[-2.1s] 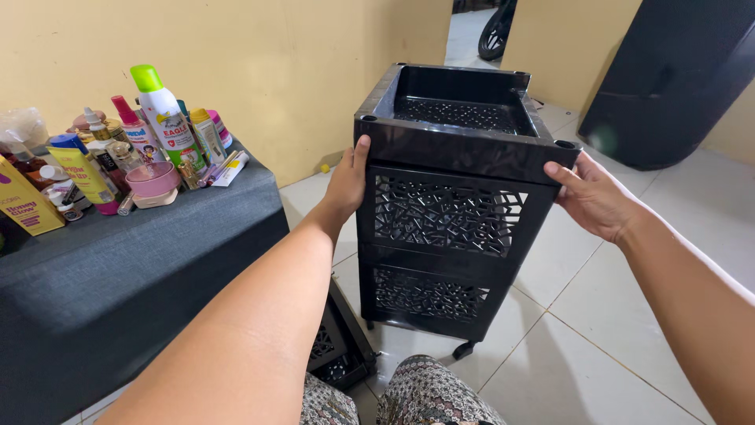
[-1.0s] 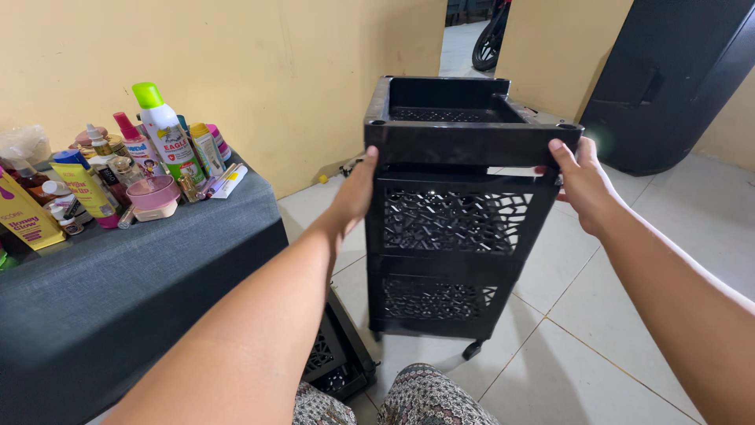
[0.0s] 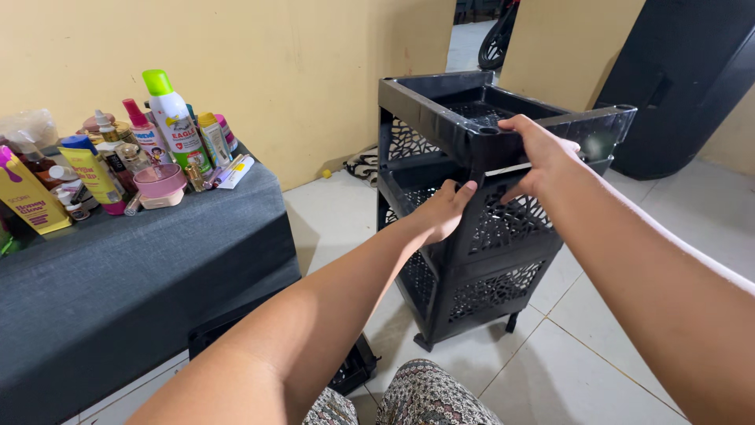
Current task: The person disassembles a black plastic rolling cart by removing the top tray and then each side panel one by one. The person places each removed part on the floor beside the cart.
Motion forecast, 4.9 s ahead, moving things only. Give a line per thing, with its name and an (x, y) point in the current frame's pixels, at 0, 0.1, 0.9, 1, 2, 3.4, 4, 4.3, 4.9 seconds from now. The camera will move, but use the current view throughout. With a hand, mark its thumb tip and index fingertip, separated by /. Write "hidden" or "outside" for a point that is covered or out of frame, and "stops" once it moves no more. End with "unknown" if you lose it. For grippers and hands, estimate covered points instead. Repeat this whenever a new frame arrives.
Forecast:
black plastic rolling cart: (472, 254) (474, 253) (464, 250) (465, 253) (479, 235) (476, 235) (485, 243) (476, 246) (465, 246)
black perforated top tray: (490, 116) (491, 113) (505, 126) (506, 129) (499, 121) (497, 119) (501, 122) stops
black lattice side panel: (410, 139) (412, 139) (400, 167) (399, 170) (398, 176) hidden (396, 163) (390, 166) (387, 166)
black lattice side panel: (519, 218) (521, 214) (582, 212) (585, 217) (586, 192) (575, 181) (581, 172) (565, 177) (554, 177)
left hand: (470, 183)/(456, 194) (460, 175)/(456, 183) (347, 115)/(362, 141) (343, 108)/(363, 144) (384, 114)/(381, 131) (411, 174)/(387, 143) (463, 185)/(419, 154) (464, 184)/(418, 156) (463, 191)/(418, 156)
right hand: (501, 121)/(522, 138) (510, 120)/(512, 134) (623, 134)/(606, 156) (631, 136)/(614, 158) (626, 111)/(625, 122) (588, 159)/(635, 128) (475, 153)/(480, 140) (421, 166)/(454, 153) (427, 144)/(452, 139)

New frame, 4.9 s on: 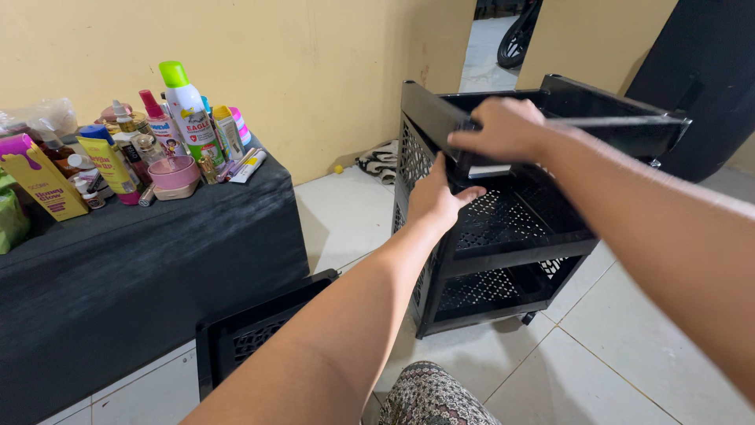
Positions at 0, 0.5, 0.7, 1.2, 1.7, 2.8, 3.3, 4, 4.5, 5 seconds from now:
black plastic rolling cart: (495, 248) (495, 247) (495, 245) (428, 262) stops
black perforated top tray: (531, 124) (533, 107) (535, 109) (536, 113) (537, 115) (498, 121) (502, 112) (490, 116) (480, 119) (476, 103)
black lattice side panel: (415, 163) (419, 154) (419, 155) (418, 148) stops
left hand: (484, 192)/(439, 155) (485, 190)/(434, 150) (477, 186)/(442, 151) (479, 121)/(450, 125) (510, 122)/(453, 136) (384, 86)/(388, 118) (386, 64)/(391, 97) (386, 66)/(374, 92) (377, 69)/(374, 90) (365, 71)/(370, 85)
right hand: (451, 142)/(476, 138) (490, 104)/(510, 103) (484, 111)/(506, 109) (471, 117)/(494, 117) (677, 100)/(696, 108) (613, 114)/(598, 159) (617, 120)/(605, 136) (626, 100)/(610, 147) (574, 122)/(581, 134) (590, 77)/(593, 96)

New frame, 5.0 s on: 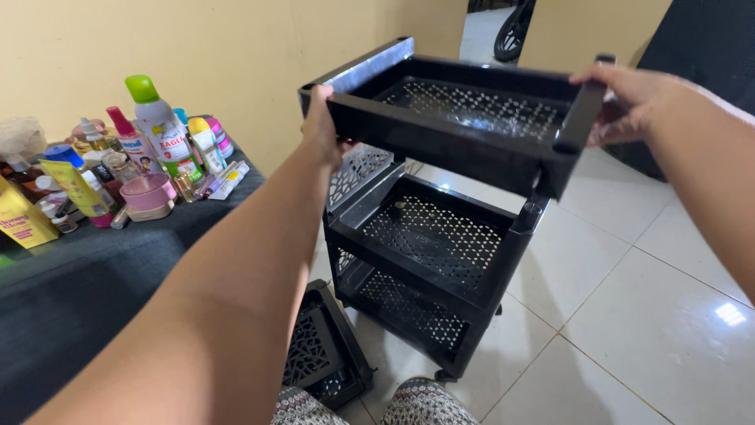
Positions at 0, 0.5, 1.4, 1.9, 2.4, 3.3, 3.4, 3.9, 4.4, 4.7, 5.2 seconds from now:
black plastic rolling cart: (419, 266) (419, 266) (419, 266) (419, 266) (419, 266) (419, 266) (419, 266) (419, 266) (419, 266) (459, 265) (484, 267)
black perforated top tray: (454, 113) (417, 108) (135, 336) (149, 388) (210, 397) (245, 393) (245, 396) (245, 398) (308, 386) stops
black lattice side panel: (359, 171) (359, 171) (359, 171) (359, 171) (359, 171) (359, 171) (359, 171) (359, 171) (359, 171) (359, 171) (357, 248)
black lattice side panel: (528, 218) (528, 218) (528, 218) (528, 218) (528, 218) (528, 218) (528, 218) (528, 218) (528, 218) (480, 291) (549, 250)
left hand: (331, 86)/(341, 100) (266, 85)/(280, 103) outside/(70, 311) outside outside outside outside (192, 420)/(160, 398) (269, 270)/(248, 242) (328, 209)/(303, 182) (384, 216)/(388, 198)
right hand: (577, 80)/(582, 100) (534, 60)/(533, 74) (323, 153)/(330, 169) (274, 268)/(274, 265) (297, 327)/(293, 313) (317, 334)/(320, 335) (319, 335)/(322, 339) (318, 319)/(318, 317) (345, 271)/(342, 258) (377, 279)/(379, 255) (414, 275)/(431, 244)

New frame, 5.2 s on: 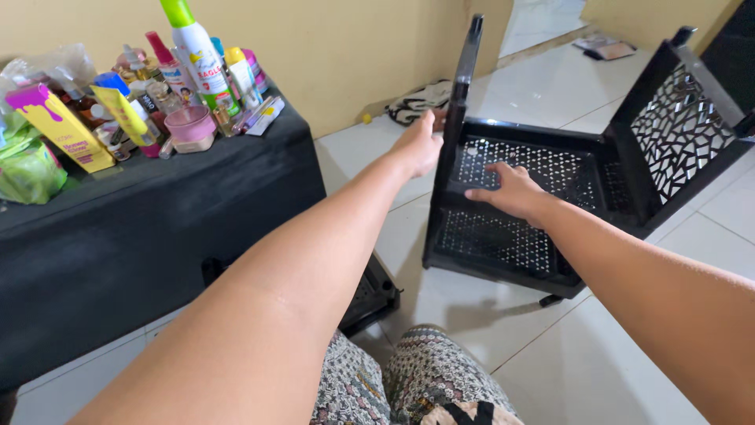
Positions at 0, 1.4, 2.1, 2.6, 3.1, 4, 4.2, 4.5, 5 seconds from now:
black plastic rolling cart: (531, 207) (464, 215) (474, 225) stops
black lattice side panel: (460, 100) (484, 157) (514, 141) (512, 141) (479, 135) (256, 251) (254, 276) (265, 298) (273, 304)
black lattice side panel: (678, 130) (529, 59) (527, 70) (527, 70) (527, 70) (527, 70) (527, 70) (527, 70) hidden
left hand: (440, 133)/(445, 115) (394, 141)/(390, 130) (425, 162)/(412, 151) (430, 153)/(412, 149) (396, 151)/(380, 148) (234, 278)/(208, 269) (235, 309)/(207, 299) (243, 337)/(219, 330) (250, 345)/(225, 341)
right hand: (467, 196)/(486, 168) (569, 184)/(567, 179) (588, 177)/(578, 197) (597, 169)/(585, 194) (566, 156)/(563, 173) (365, 223)/(376, 205) (357, 249)/(367, 236) (358, 274)/(364, 268) (359, 282)/(363, 291)

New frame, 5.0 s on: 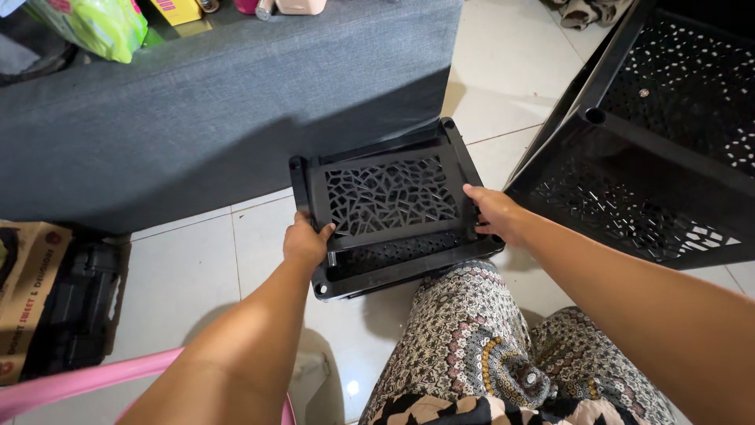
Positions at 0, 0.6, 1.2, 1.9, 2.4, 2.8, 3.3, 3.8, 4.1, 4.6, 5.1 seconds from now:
black plastic rolling cart: (655, 148) (655, 148) outside outside outside outside outside outside outside (754, 199) (740, 211)
black lattice side panel: (389, 196) (446, 200) stops
black lattice side panel: hidden hidden outside outside outside outside outside outside (750, 87) outside outside
left hand: (334, 227)/(308, 217) (406, 163)/(394, 146) (591, 132)/(621, 112) outside outside outside outside (746, 78)/(737, 43) (677, 58)/(665, 14) (679, 69)/(697, 30) (689, 90)/(673, 71)
right hand: (468, 187)/(463, 198) (542, 155)/(528, 167) outside/(694, 190) outside outside outside outside outside outside outside outside

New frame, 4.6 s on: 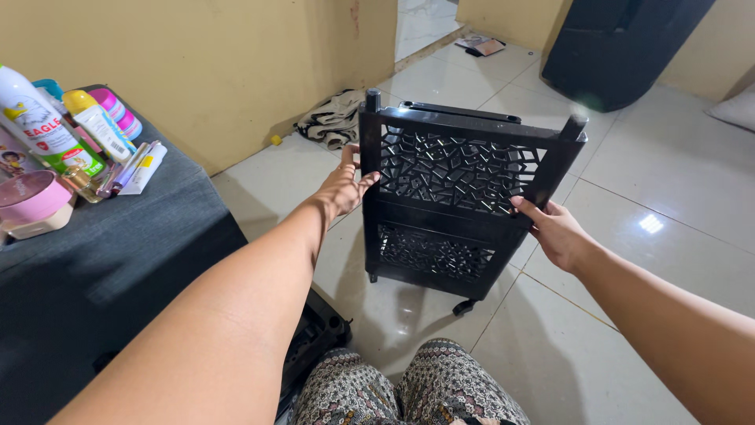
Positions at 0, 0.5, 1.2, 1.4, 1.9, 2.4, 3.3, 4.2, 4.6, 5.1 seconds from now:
black plastic rolling cart: (439, 230) (443, 238) (433, 234) (431, 234) (430, 232) (434, 232) (440, 236) (439, 243) (439, 242) (436, 249)
black lattice side panel: (460, 168) (467, 169) (447, 174) (442, 171) (445, 166) (452, 165) (468, 163) (468, 168) (467, 165) (464, 160)
left hand: (369, 176)/(365, 154) (380, 185)/(369, 177) (379, 200)/(362, 174) (377, 204)/(364, 177) (375, 189)/(375, 178) (365, 166)/(376, 187) (353, 196)/(364, 184) (363, 202)/(366, 173) (359, 171)/(368, 191) (343, 187)/(359, 173)
right hand: (516, 201)/(513, 203) (535, 185)/(593, 137) (369, 151)/(400, 118) (363, 149)/(400, 122) (368, 143)/(398, 134) (378, 126)/(407, 122) (557, 112)/(566, 118) (507, 211)/(539, 228) (511, 224)/(523, 213) (516, 226)/(526, 217)

